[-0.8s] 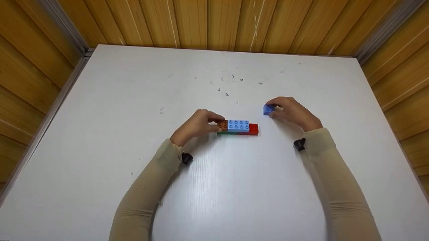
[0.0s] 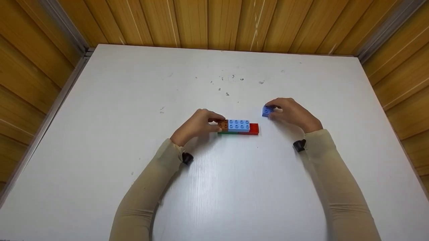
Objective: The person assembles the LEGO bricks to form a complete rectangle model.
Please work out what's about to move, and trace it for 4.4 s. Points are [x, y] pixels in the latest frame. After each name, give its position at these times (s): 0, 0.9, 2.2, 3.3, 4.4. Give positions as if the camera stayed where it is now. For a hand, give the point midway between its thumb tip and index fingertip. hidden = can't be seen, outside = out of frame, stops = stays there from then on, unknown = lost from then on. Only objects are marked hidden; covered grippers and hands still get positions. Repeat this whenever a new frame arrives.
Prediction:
small blue square brick: [267, 111] [261, 114] [255, 122] [255, 125] [255, 126]
right hand: [272, 114] [266, 116] [261, 125] [258, 129] [258, 131]

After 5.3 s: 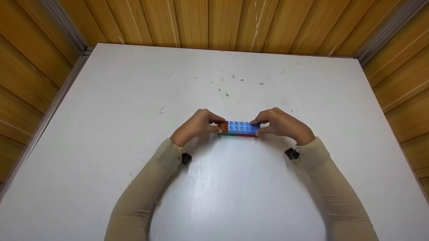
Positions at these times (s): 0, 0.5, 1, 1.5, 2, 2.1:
left hand: [227, 129] [227, 129] [227, 129] [227, 127] [227, 121] [227, 119]
right hand: [258, 132] [258, 132] [257, 133] [258, 130] [258, 124] [258, 122]

